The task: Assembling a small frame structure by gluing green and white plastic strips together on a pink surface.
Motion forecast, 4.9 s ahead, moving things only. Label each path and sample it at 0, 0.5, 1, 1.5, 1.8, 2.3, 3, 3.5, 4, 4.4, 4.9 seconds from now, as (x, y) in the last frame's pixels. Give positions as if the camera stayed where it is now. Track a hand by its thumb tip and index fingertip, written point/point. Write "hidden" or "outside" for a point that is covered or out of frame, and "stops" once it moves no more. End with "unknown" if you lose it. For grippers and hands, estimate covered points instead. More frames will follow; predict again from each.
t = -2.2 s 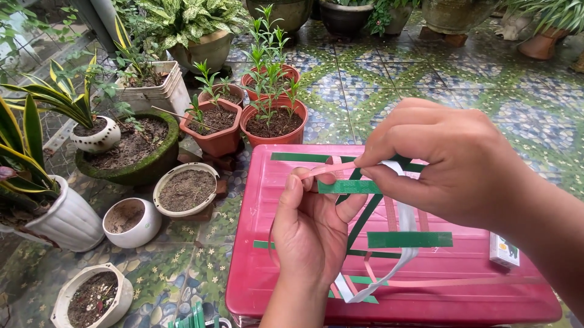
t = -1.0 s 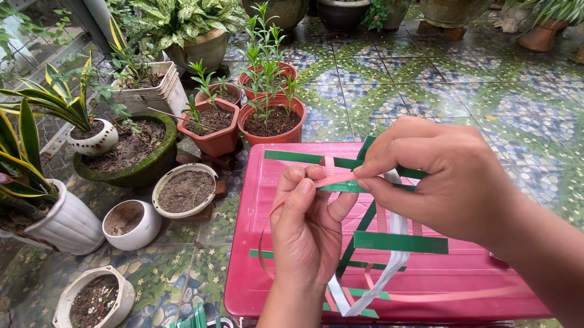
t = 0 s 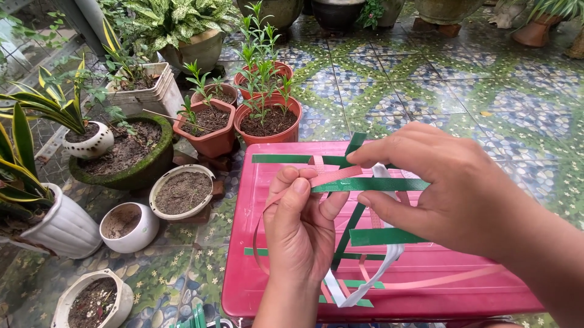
green, white and pink strip frame: (361, 213) (366, 210) (399, 224) (404, 238) (405, 239) (404, 242) (403, 240) stops
long pink plastic strip: (318, 180) (316, 181) (345, 195) (342, 203) (327, 204) (335, 212) (339, 214) (343, 214) stops
left hand: (304, 181)/(298, 171) (305, 184)/(300, 171) (333, 198)/(326, 189) (326, 213)/(321, 204) (309, 215)/(307, 209) (318, 218)/(314, 217) (327, 218)/(319, 211) (329, 217)/(323, 210) stops
right hand: (363, 194)/(354, 164) (487, 235)/(461, 243) (443, 179)/(410, 188) (442, 199)/(429, 208) (442, 205)/(434, 214) (432, 209)/(428, 215) (428, 210)/(427, 216) (428, 208)/(430, 217) (427, 209)/(429, 216) (424, 207)/(425, 215) (425, 206)/(424, 213)

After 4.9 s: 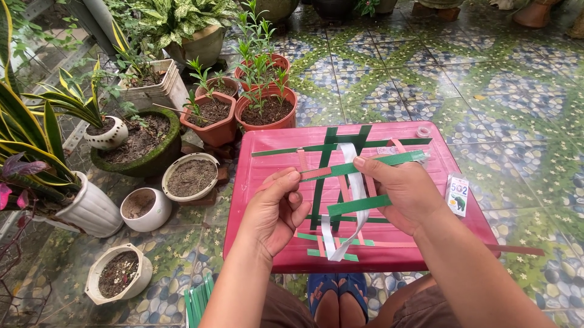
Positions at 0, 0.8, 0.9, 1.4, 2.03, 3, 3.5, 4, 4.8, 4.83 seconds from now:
long pink plastic strip: (308, 174) (310, 174) (311, 174) (308, 171) (310, 172) (311, 173) (310, 170) (306, 161) stops
left hand: (296, 175)/(292, 172) (299, 174)/(294, 172) (299, 174)/(294, 171) (299, 170)/(292, 168) (301, 171)/(294, 169) (302, 173)/(295, 170) (303, 169)/(296, 168) (302, 160)/(295, 165) stops
right hand: (354, 163)/(357, 169) (357, 163)/(359, 168) (357, 163)/(359, 168) (378, 156)/(369, 176) (345, 156)/(341, 160) (332, 167)/(342, 173) (328, 161)/(337, 169) (316, 157)/(326, 159) (306, 163)/(314, 155) (306, 163)/(314, 155)

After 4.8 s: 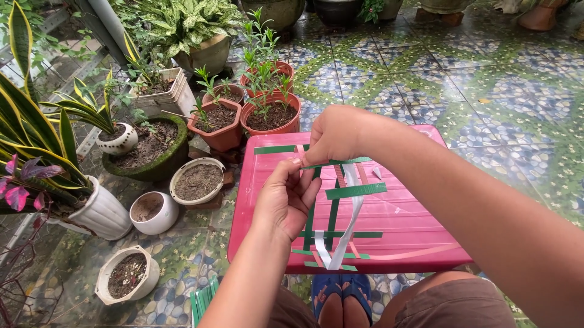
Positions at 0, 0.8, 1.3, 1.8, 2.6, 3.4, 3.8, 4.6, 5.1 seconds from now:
right hand: (306, 164)/(313, 157) (313, 161)/(319, 152) (317, 160)/(324, 151) (314, 162)/(322, 151) (324, 159)/(331, 151) (315, 164)/(322, 154) (334, 158)/(342, 151) (311, 166)/(322, 155) (328, 159)/(342, 152)

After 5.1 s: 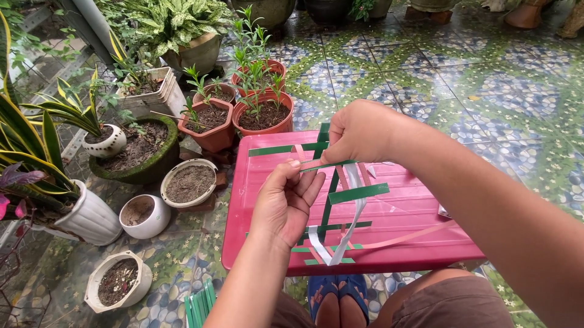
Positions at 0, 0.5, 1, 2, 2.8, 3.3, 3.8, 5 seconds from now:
green, white and pink strip frame: (340, 195) (342, 195) (340, 194) (338, 195) (341, 197) (341, 195) (327, 181) (330, 161)
long pink plastic strip: (306, 165) (305, 167) (306, 167) (302, 167) (302, 167) (303, 168) (302, 153) (273, 187)
left hand: (298, 167)/(293, 165) (300, 168)/(294, 165) (298, 169)/(293, 166) (295, 166)/(290, 164) (299, 165)/(294, 165) (300, 165)/(295, 166) (296, 154)/(290, 156) (298, 169)/(292, 173)
right hand: (323, 161)/(337, 154) (310, 166)/(325, 157) (318, 165)/(333, 156) (317, 164)/(328, 158) (307, 167)/(317, 160) (310, 164)/(316, 162) (318, 155)/(327, 157) (305, 209)/(298, 203)

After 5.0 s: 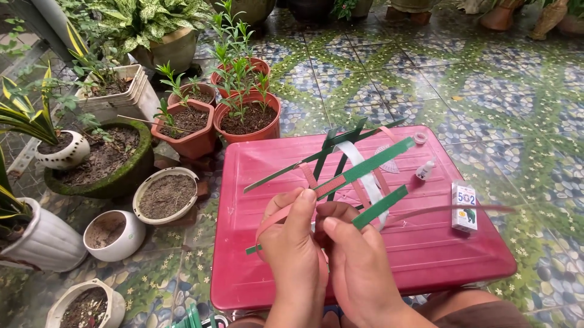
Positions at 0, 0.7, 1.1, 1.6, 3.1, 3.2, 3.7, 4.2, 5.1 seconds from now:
green, white and pink strip frame: (347, 180) (354, 179) (353, 180) (355, 178) (331, 192) (331, 193) (331, 193) (330, 195) (335, 194)
long pink plastic strip: (277, 215) (285, 218) (287, 221) (292, 222) (265, 200) (266, 200) (266, 199) (267, 202) (271, 201)
left hand: (309, 193)/(301, 197) (319, 199)/(308, 199) (322, 204)/(312, 204) (328, 204)/(324, 205) (296, 194)/(305, 204) (297, 195)/(303, 208) (301, 193)/(308, 207) (304, 195)/(311, 201) (317, 196)/(322, 210)
right hand: (318, 242)/(308, 233) (329, 226)/(311, 220) (332, 223)/(308, 219) (341, 217)/(308, 216) (397, 183)/(398, 193) (397, 183)/(400, 194) (397, 183)/(399, 193) (395, 184)/(396, 195) (399, 185)/(403, 192)

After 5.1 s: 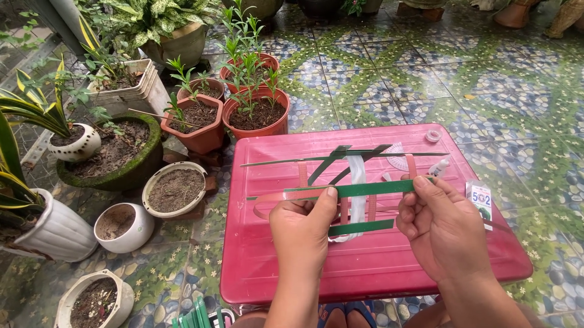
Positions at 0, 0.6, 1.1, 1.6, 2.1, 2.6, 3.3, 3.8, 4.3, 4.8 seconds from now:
left hand: (332, 191)/(336, 205) (317, 189)/(325, 191) (306, 188)/(308, 195) (301, 187)/(301, 199) (295, 188)/(298, 198) (299, 186)/(307, 200) (298, 187)/(309, 199) (307, 189)/(312, 199) (315, 188)/(319, 206) (325, 189)/(335, 198)
right hand: (416, 181)/(421, 189) (419, 180)/(421, 188) (425, 176)/(429, 182) (423, 179)/(427, 185) (422, 178)/(427, 188) (426, 176)/(431, 186) (426, 175)/(422, 177) (425, 177)/(424, 182) (424, 179)/(425, 185) (421, 180)/(426, 191)

